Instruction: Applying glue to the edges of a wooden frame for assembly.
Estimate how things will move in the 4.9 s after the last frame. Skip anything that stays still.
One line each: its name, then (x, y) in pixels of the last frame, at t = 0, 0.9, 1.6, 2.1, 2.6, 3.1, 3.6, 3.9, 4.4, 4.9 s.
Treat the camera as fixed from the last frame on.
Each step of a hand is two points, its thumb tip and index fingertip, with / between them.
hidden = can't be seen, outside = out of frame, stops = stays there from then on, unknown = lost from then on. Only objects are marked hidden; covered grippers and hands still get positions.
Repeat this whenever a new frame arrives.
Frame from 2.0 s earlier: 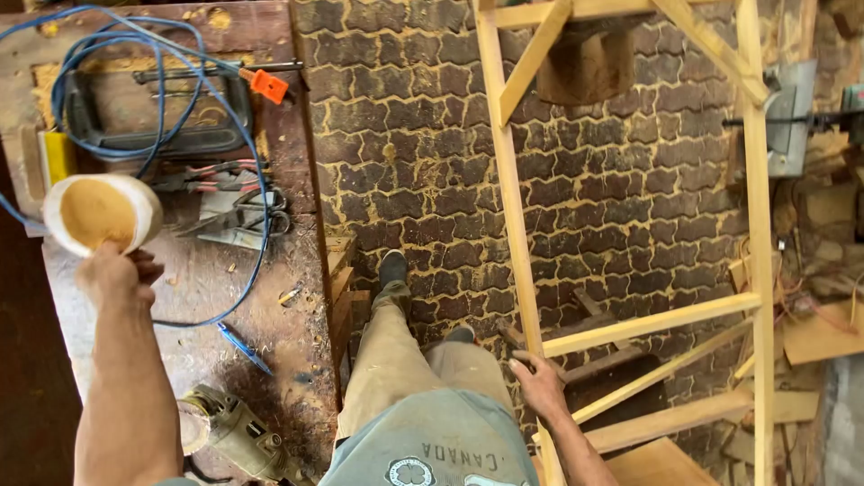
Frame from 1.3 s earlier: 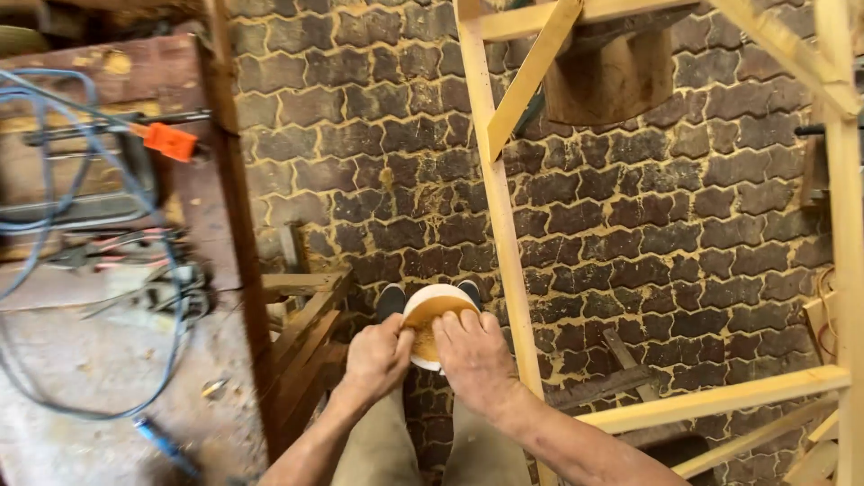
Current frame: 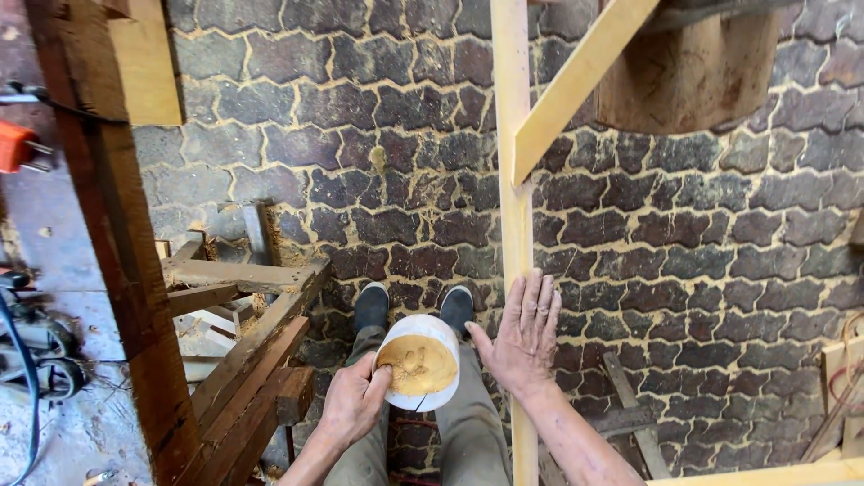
white tub of tan paste: (419, 363) (400, 369) (388, 381) (376, 378) (374, 379) (443, 364) (392, 245) (383, 209) (332, 213) (328, 189)
left hand: (385, 366)/(388, 371) (371, 377)/(377, 375) (361, 390)/(368, 383) (349, 388)/(353, 394) (343, 392)/(347, 402) (408, 371)/(404, 371) (349, 242)/(351, 253) (341, 206)/(348, 214) (294, 222)/(304, 230) (289, 182)/(303, 186)
right hand: (470, 329)/(526, 279) (471, 303)/(538, 261) (468, 314)/(539, 281) (456, 311)/(534, 282) (464, 371)/(531, 341) (440, 393)/(443, 384) (447, 180)/(452, 185) (505, 69)/(514, 58) (425, 104)/(512, 70) (418, 94)/(503, 60)

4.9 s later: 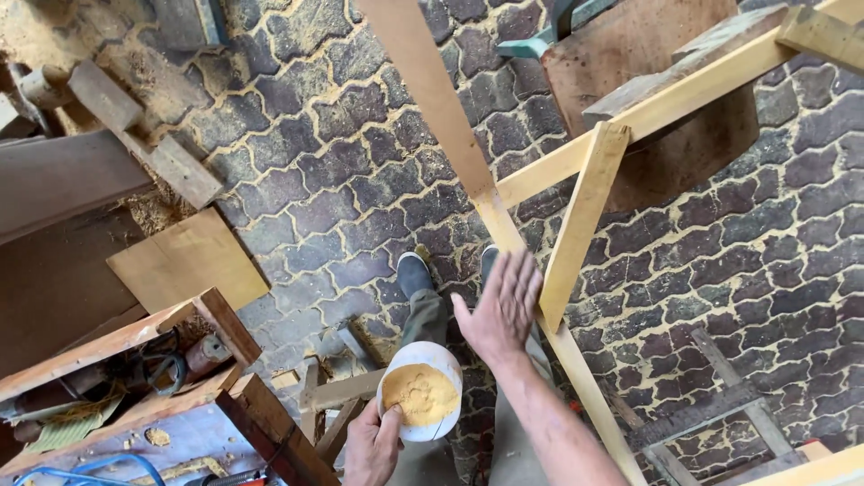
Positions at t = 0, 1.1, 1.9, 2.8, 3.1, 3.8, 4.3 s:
white tub of tan paste: (420, 392) (400, 387) (419, 343) (436, 335) (423, 353) (418, 357) (410, 358)
left hand: (395, 406)/(402, 394) (378, 403)/(385, 390) (391, 362)/(396, 360) (405, 348)/(411, 350) (396, 369)/(403, 366) (391, 372)/(396, 372) (385, 375)/(394, 373)
right hand: (453, 295)/(508, 250) (454, 293)/(517, 261) (451, 347)/(458, 328) (494, 310)/(541, 276) (462, 277)/(531, 240) (476, 318)/(551, 298) (424, 208)/(510, 177)

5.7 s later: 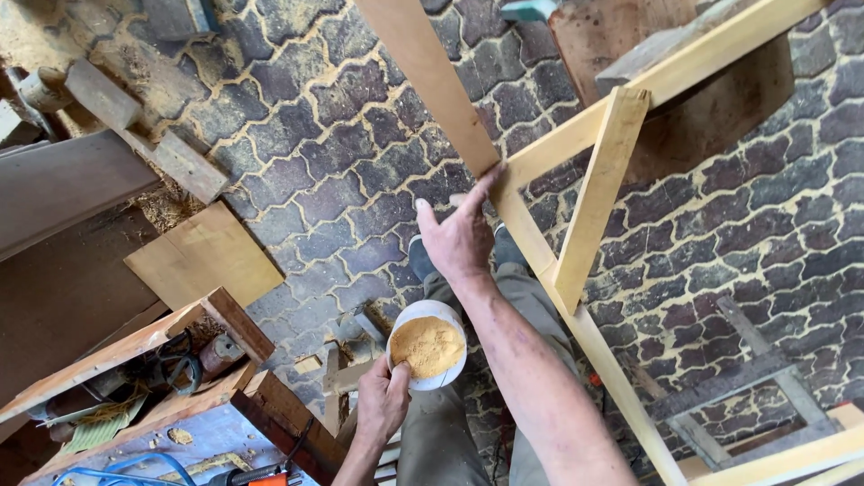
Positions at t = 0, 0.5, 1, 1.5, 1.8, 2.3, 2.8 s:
white tub of tan paste: (427, 346) (428, 354) (433, 352) (433, 353) (430, 355) (442, 364) (425, 445)
left hand: (404, 364)/(412, 359) (405, 370)/(411, 363) (409, 368)/(417, 365) (409, 370)/(417, 365) (406, 375)/(415, 370) (418, 384)/(424, 376) (394, 481)/(397, 467)
right hand: (423, 204)/(504, 165) (482, 299)/(555, 269) (437, 218)/(516, 189) (485, 286)/(556, 262) (440, 223)/(518, 187) (456, 250)/(529, 213) (515, 368)/(535, 371)

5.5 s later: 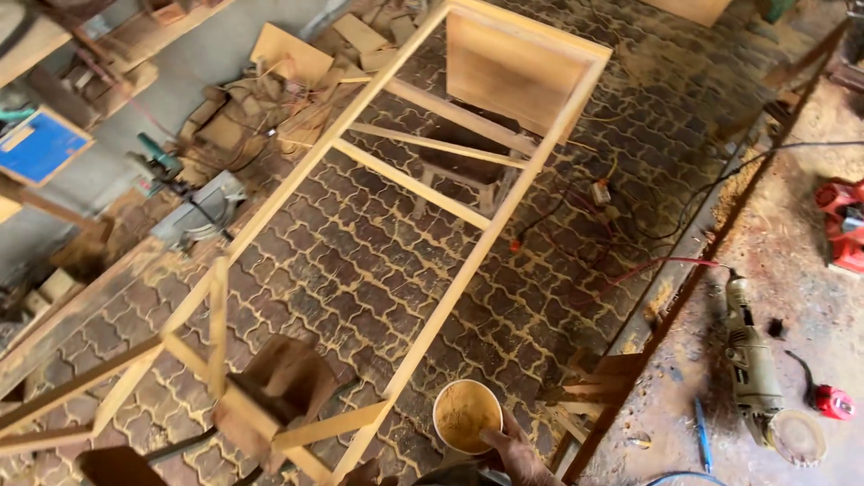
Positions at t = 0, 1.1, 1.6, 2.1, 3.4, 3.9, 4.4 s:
white tub of tan paste: (468, 417) (574, 174) (594, 103) (578, 167) hidden (591, 123) (592, 113)
left hand: (403, 461)/(388, 452) (568, 162)/(563, 171) (589, 91)/(578, 108) (569, 154)/(548, 176) unknown
right hand: (482, 426)/(491, 404) (583, 205)/(576, 200) (615, 69)/(617, 66) (592, 67)/(596, 59) (596, 75)/(595, 47) stops

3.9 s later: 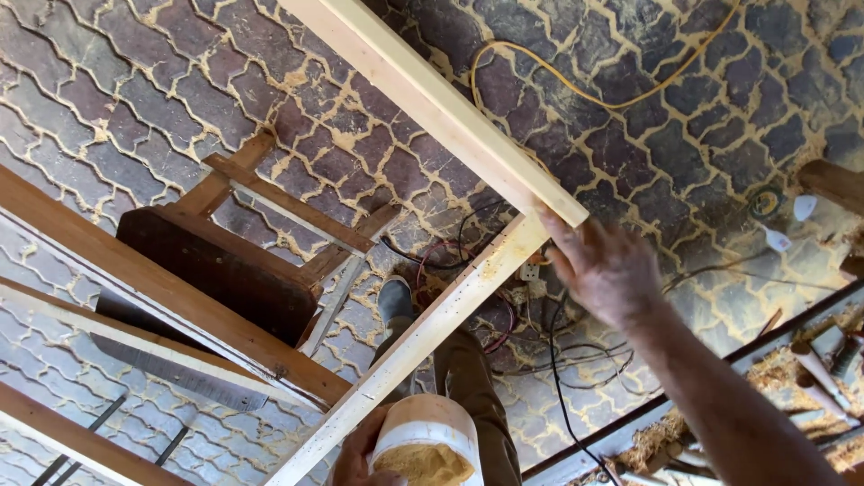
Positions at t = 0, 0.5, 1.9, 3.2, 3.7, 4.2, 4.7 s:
white tub of tan paste: (425, 448) (428, 446) (420, 412) (416, 440) (398, 432) stops
left hand: (400, 468)/(399, 403) (403, 466)/(403, 400) (399, 428)/(407, 390) (389, 458)/(396, 398) (373, 453)/(378, 398) (386, 444)/(394, 399) (376, 449)/(386, 396)
right hand: (538, 253)/(553, 198) (535, 252)/(547, 209) (439, 431)/(436, 416) (439, 372)/(454, 293) (450, 383)/(442, 354) (416, 430)/(419, 428) (420, 361)/(445, 296)

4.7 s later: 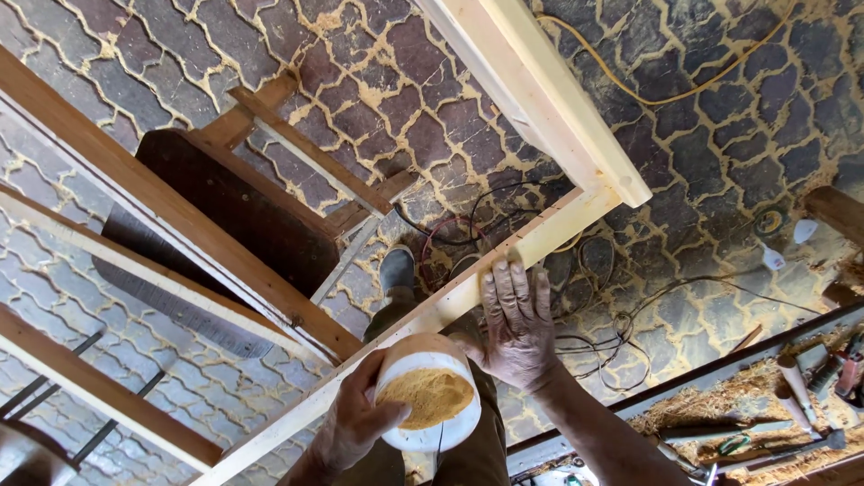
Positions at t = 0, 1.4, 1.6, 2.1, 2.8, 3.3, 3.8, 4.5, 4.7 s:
white tub of tan paste: (427, 393) (437, 400) (443, 405) (457, 394) (472, 406) (477, 411) (470, 413) (459, 418) (457, 420)
left hand: (403, 407)/(408, 360) (410, 413)/(415, 364) (419, 412)/(421, 363) (442, 411)/(438, 365) (453, 414)/(456, 382) (458, 420)/(459, 380) (452, 421)/(454, 382) (441, 431)/(443, 392) (438, 427)/(444, 386)
right hand: (454, 326)/(492, 264) (578, 232)/(608, 180) (571, 234)/(611, 193) (477, 436)/(475, 415) (581, 220)/(581, 219) (536, 268)/(585, 196) (532, 298)/(598, 234) (507, 286)/(546, 220) (499, 293)/(528, 242)

